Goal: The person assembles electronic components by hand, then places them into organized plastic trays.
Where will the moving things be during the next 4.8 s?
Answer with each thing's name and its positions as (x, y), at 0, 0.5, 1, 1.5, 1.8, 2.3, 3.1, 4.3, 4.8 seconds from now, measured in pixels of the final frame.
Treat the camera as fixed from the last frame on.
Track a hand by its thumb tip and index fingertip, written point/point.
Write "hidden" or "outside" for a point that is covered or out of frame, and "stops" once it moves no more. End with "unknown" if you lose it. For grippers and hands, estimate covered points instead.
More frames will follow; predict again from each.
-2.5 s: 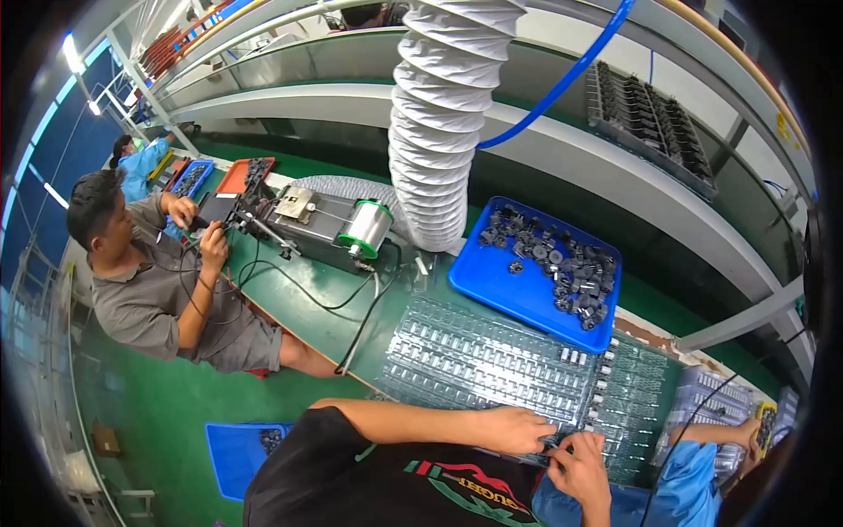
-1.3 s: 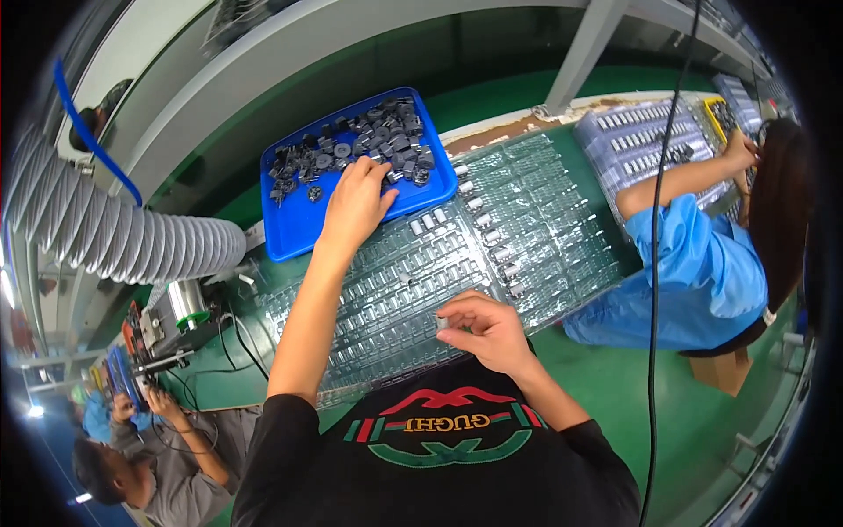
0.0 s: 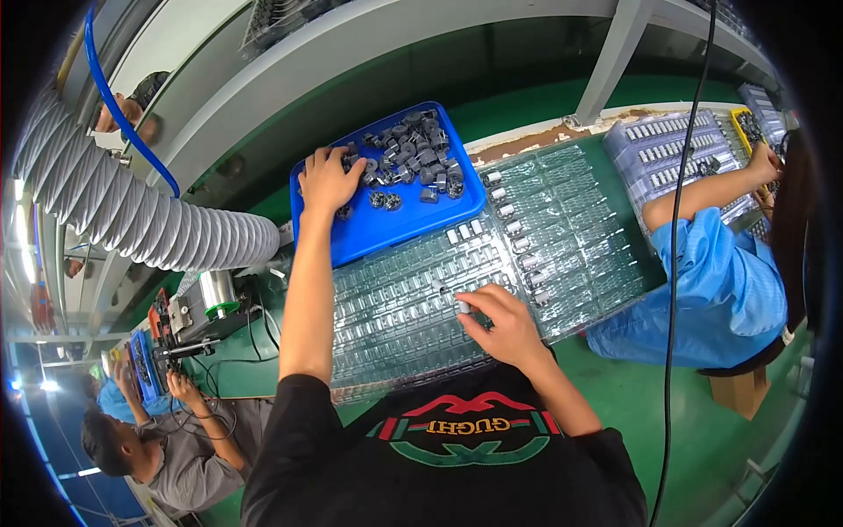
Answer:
silver cylindrical capacitor: (464, 306) (463, 305) (461, 308) (461, 306) (461, 307) (463, 306) (463, 311) (436, 329) (435, 337)
grey round plug base: hidden hidden hidden hidden hidden hidden (417, 203) (417, 313) (425, 325)
left hand: (360, 163)/(343, 149) (364, 209)/(350, 205) (434, 137)/(419, 117) (419, 187)/(414, 177) (416, 198)/(413, 181) (420, 150)/(420, 128) (415, 219)/(414, 185) (395, 337)/(397, 286) (403, 352)/(409, 304)
right hand: (464, 316)/(462, 296) (462, 315)/(461, 296) (461, 317)/(461, 298) (460, 317)/(458, 296) (461, 319)/(457, 299) (461, 318)/(459, 299) (460, 322)/(459, 300) (426, 344)/(441, 309) (436, 353)/(438, 320)

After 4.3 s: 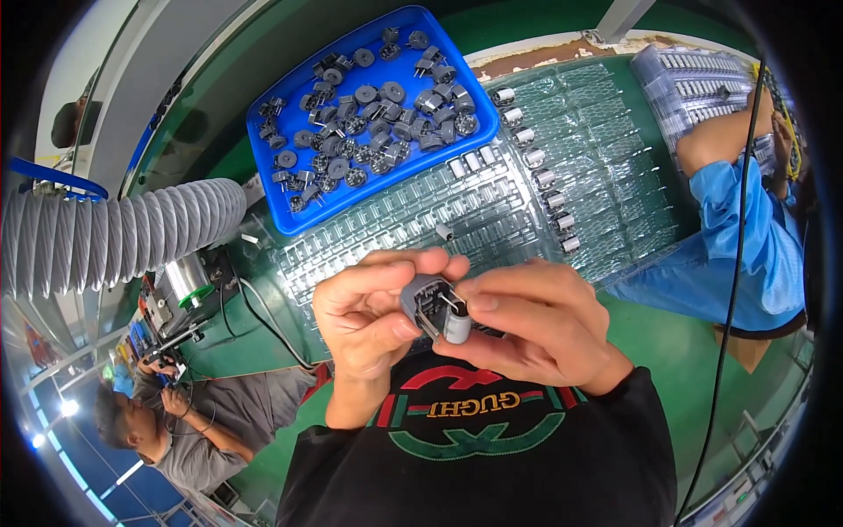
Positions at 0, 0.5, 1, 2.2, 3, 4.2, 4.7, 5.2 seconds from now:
silver cylindrical capacitor: (457, 327) (458, 344) (464, 326) (594, 268) (578, 263) stops
grey round plug base: (427, 302) (442, 322) (445, 313) (586, 266) (571, 266) (564, 265) stops
silver cylindrical capacitor: (444, 232) (444, 232) (444, 232) (444, 232) (438, 236) (483, 275) (483, 288) (511, 299)
left hand: (400, 341)/(395, 269) (414, 364)/(417, 300) (430, 351)/(423, 298) (444, 271)/(455, 240) (435, 245)/(438, 226) unknown
right hand: (442, 338)/(465, 305) (458, 356)/(463, 325) (468, 332)/(482, 305) (591, 282)/(599, 264) (588, 283)/(591, 260) (482, 290)/(473, 267) (487, 296)/(477, 279) (513, 306)/(509, 287)

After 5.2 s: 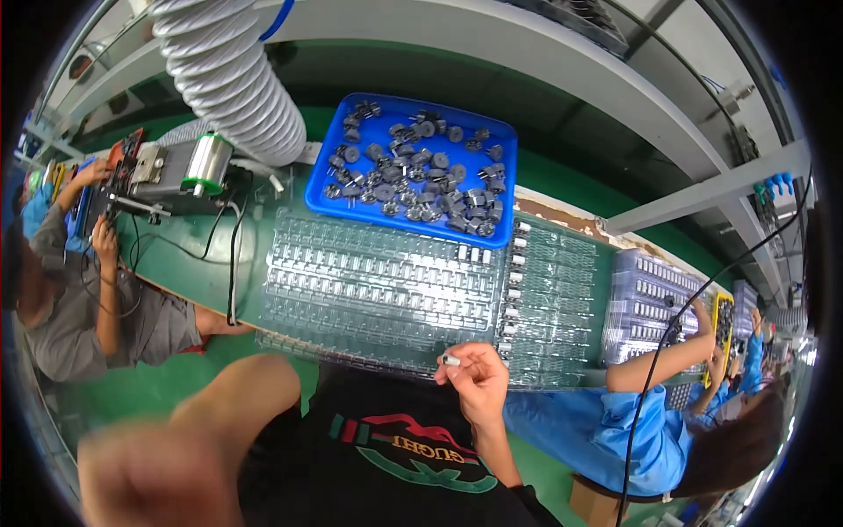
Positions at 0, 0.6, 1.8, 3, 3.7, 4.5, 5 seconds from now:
silver cylindrical capacitor: (452, 361) (451, 348) (454, 304) (447, 347) (438, 350) (439, 349) (442, 341)
grey round plug base: hidden hidden (415, 239) (416, 279) (434, 326) stops
left hand: outside/(163, 512) (381, 126)/(388, 107) (397, 237)/(420, 207) (390, 281)/(436, 238) (403, 345)/(448, 296) (405, 348)/(449, 299) (412, 355)/(445, 307)
right hand: (451, 366)/(457, 351) (450, 355)/(459, 345) (434, 320)/(460, 284) (424, 350)/(467, 335) (421, 352)/(459, 337) (428, 349)/(465, 332) (442, 341)/(466, 325)

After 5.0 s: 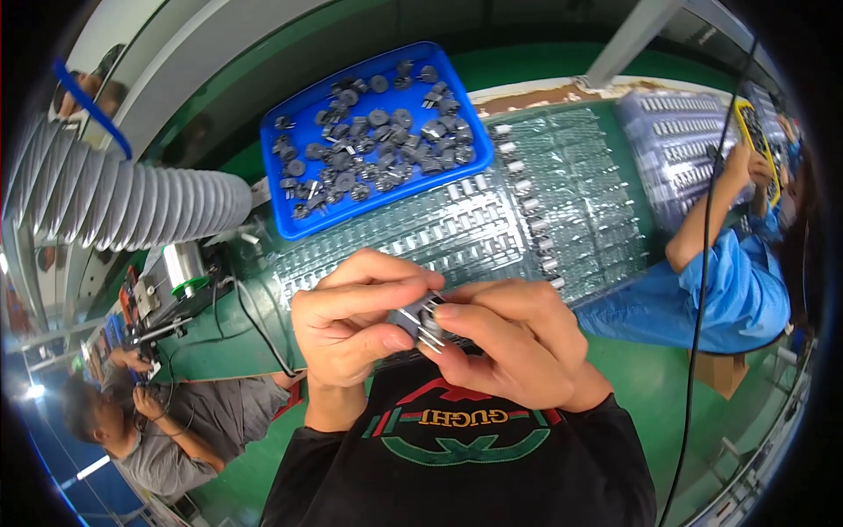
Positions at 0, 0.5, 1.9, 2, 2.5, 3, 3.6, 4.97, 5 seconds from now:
silver cylindrical capacitor: (436, 327) (472, 303) hidden hidden (559, 300) stops
grey round plug base: (418, 318) (462, 294) hidden hidden (552, 303) stops
silver cylindrical capacitor: (454, 191) (454, 191) (454, 191) (454, 191) (454, 191) (447, 193) (449, 196) (457, 278) (458, 272)
left hand: (405, 363)/(415, 289) (455, 306)/(457, 283) (519, 342)/(543, 317) (518, 340)/(541, 316) (502, 332)/(526, 309) (310, 196)/(302, 175) (289, 123)/(283, 111) (388, 288)/(394, 234) (392, 285)/(393, 232)
right hand: (437, 325)/(444, 300) (477, 321)/(481, 293) (561, 327)/(554, 303) (557, 326)/(553, 300) (566, 311)/(566, 298) (462, 202)/(463, 191) (469, 199)/(455, 196) (450, 310)/(458, 246) (448, 307)/(459, 243)

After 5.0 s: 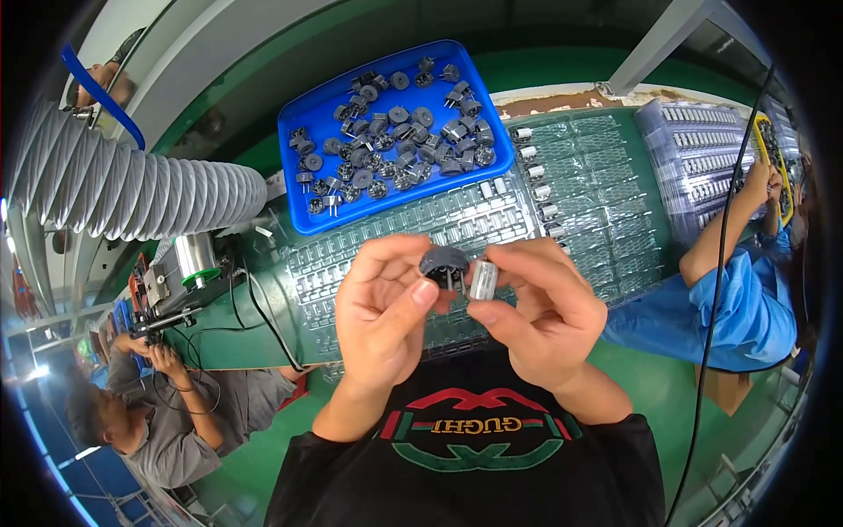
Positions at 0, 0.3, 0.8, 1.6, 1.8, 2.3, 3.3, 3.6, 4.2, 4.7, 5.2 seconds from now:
silver cylindrical capacitor: (483, 281) (479, 279) (461, 340) (467, 350) (470, 346) (498, 282) (523, 217) (528, 193) (573, 130) stops
grey round plug base: (444, 263) (439, 281) (432, 317) (452, 338) (453, 334) (441, 299) (514, 216) (520, 192) (566, 132) stops
left hand: (414, 288)/(417, 234) (403, 293)/(410, 227) (399, 353)/(419, 285) (430, 370)/(442, 308) (430, 369)/(442, 309) (435, 321)/(429, 269) (509, 250)/(506, 200) (516, 234)/(508, 183) (529, 269)/(541, 239) (537, 280)/(550, 253) (535, 286)/(550, 252)
right hand: (469, 314)/(485, 250) (465, 310)/(483, 247) (456, 352)/(468, 321) (472, 356)/(470, 342) (475, 354)/(472, 338) (457, 325)/(461, 289) (531, 219)/(528, 209) (530, 206)/(527, 179) (568, 138)/(574, 123) (564, 134)/(566, 117) (569, 142)/(580, 113)

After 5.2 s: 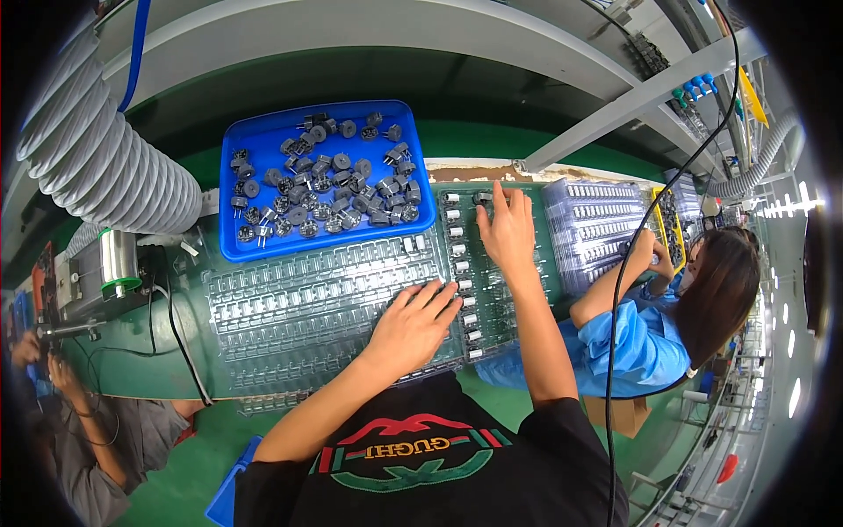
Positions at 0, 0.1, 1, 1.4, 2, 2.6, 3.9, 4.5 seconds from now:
silver cylindrical capacitor: (408, 244) (408, 244) (401, 247) (422, 266) (409, 315) (408, 325) (419, 347) (420, 351)
grey round plug base: hidden hidden hidden (263, 214) (298, 243) (367, 309) (398, 337) (398, 342)
left hand: (442, 330)/(457, 301) (442, 329)/(456, 300) (419, 315)/(432, 288) (268, 219)/(261, 199) (302, 258)/(297, 216) (332, 331)/(338, 273) (382, 371)/(384, 321) (384, 378)/(383, 325)
right hand: (482, 208)/(497, 185) (463, 220)/(468, 200) (420, 257)/(407, 248) (425, 280)/(425, 261) (406, 331)/(406, 298) (393, 345)/(414, 305) (404, 357)/(427, 330) (404, 357)/(430, 335)

